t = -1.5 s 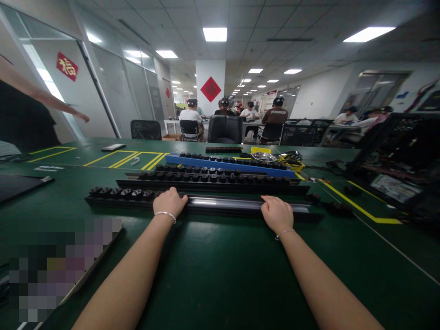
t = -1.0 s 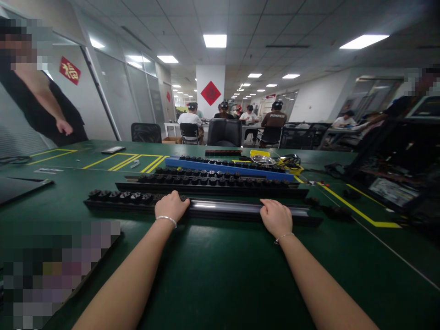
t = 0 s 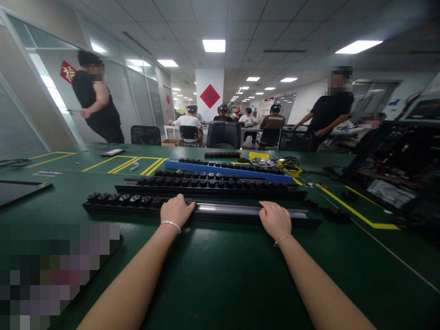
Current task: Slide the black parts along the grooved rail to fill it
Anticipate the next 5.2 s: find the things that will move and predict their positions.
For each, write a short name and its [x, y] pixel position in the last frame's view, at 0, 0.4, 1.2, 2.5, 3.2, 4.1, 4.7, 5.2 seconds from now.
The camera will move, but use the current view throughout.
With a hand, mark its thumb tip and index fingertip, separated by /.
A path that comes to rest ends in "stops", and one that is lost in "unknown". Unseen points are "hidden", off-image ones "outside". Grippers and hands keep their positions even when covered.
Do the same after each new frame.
small black plastic part: [189, 203] [192, 203] [197, 204] [203, 205] [207, 205] [214, 206] [218, 206] [222, 206]
left hand: [194, 202]/[184, 203] [196, 203]/[186, 204] [202, 205]/[192, 206] [206, 207]/[198, 208] [209, 208]/[203, 207] [213, 214]/[210, 208] [215, 218]/[215, 209] [217, 222]/[218, 209]

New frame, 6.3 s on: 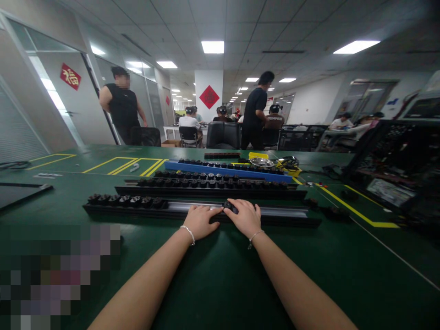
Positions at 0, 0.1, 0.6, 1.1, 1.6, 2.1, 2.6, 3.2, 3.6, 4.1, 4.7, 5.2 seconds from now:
small black plastic part: [228, 206] [230, 206] [233, 206] [237, 207] [238, 208] [243, 208] [249, 208] [253, 208] [256, 208] [260, 208] [265, 207] [269, 208]
right hand: [227, 208]/[228, 201] [227, 208]/[228, 202] [230, 208]/[231, 203] [235, 208]/[234, 204] [235, 208]/[237, 204] [240, 208]/[242, 205] [246, 209]/[247, 206] [250, 209]/[251, 206] [253, 208]/[255, 207] [257, 209]/[259, 208] [261, 208]/[265, 207] [265, 208]/[270, 208]

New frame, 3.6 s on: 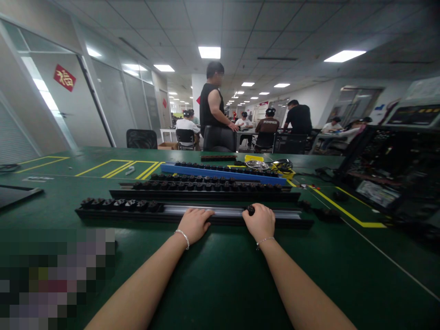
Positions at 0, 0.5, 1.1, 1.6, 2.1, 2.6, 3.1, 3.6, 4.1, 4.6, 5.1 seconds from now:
small black plastic part: [251, 210] [254, 210] [259, 209] [263, 210] [264, 209] [268, 211] [271, 211] [274, 211] [275, 211] [278, 210] [282, 211]
right hand: [248, 211]/[249, 209] [252, 211]/[254, 210] [255, 210]/[260, 209] [259, 210]/[264, 210] [260, 211]/[264, 210] [264, 212]/[268, 210] [267, 212]/[271, 210] [269, 211]/[274, 209] [271, 212]/[275, 208] [274, 212]/[278, 207] [277, 212]/[282, 208]

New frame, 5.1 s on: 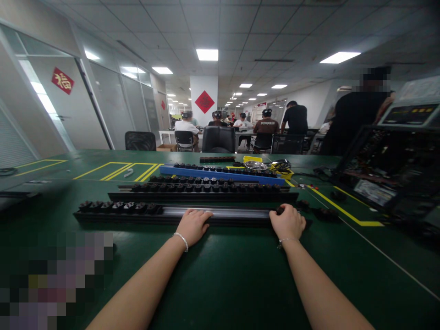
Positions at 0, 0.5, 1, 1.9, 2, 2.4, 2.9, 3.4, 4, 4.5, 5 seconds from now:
small black plastic part: [280, 211] [284, 211] [289, 211] [293, 212] [294, 212] [296, 212] [300, 212] [303, 212] [307, 213] [309, 213] [312, 213]
right hand: [276, 212]/[281, 208] [279, 212]/[285, 208] [284, 211]/[290, 208] [287, 211]/[295, 209] [288, 211]/[295, 209] [290, 210]/[297, 209] [293, 211]/[302, 209] [295, 211]/[304, 209] [300, 213]/[308, 210] [302, 213]/[309, 210] [304, 213]/[311, 210]

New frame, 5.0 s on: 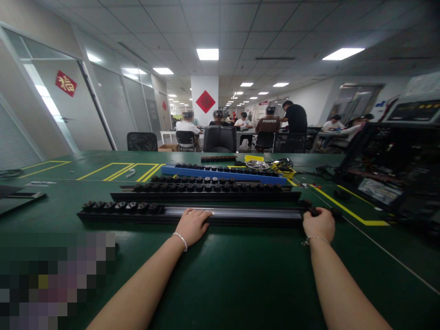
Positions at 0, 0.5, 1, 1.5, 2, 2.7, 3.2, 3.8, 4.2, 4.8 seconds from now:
small black plastic part: [315, 213] [325, 216] [330, 214] [337, 216] stops
small black plastic part: [157, 210] [157, 210] [157, 210] [157, 210] hidden hidden [159, 205] [161, 207] [163, 207] [166, 204]
left hand: [207, 224]/[212, 215] [208, 223]/[212, 215] [209, 222]/[212, 215] [209, 220]/[211, 215] [176, 206]/[177, 200] [158, 205]/[159, 199] [161, 206]/[162, 201] [167, 206]/[159, 200] [167, 205]/[159, 202] [170, 204]/[164, 201]
right hand: [307, 212]/[314, 209] [316, 216]/[325, 215] [325, 216]/[331, 213] [330, 219]/[344, 217] [334, 219]/[347, 219] [275, 205]/[272, 197] [268, 210]/[262, 207] stops

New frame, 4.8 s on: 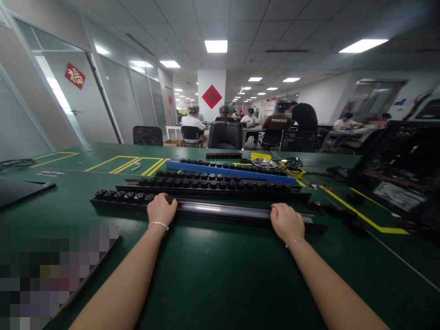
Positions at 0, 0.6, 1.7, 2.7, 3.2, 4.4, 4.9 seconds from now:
small black plastic part: [170, 200] [174, 201] [182, 202] [186, 203] [188, 204] [197, 204] [199, 204]
left hand: [174, 200]/[168, 197] [177, 201]/[173, 199] [186, 201]/[181, 201] [192, 202]/[186, 200] [194, 204]/[188, 200] [198, 206]/[194, 202] [198, 206]/[196, 202]

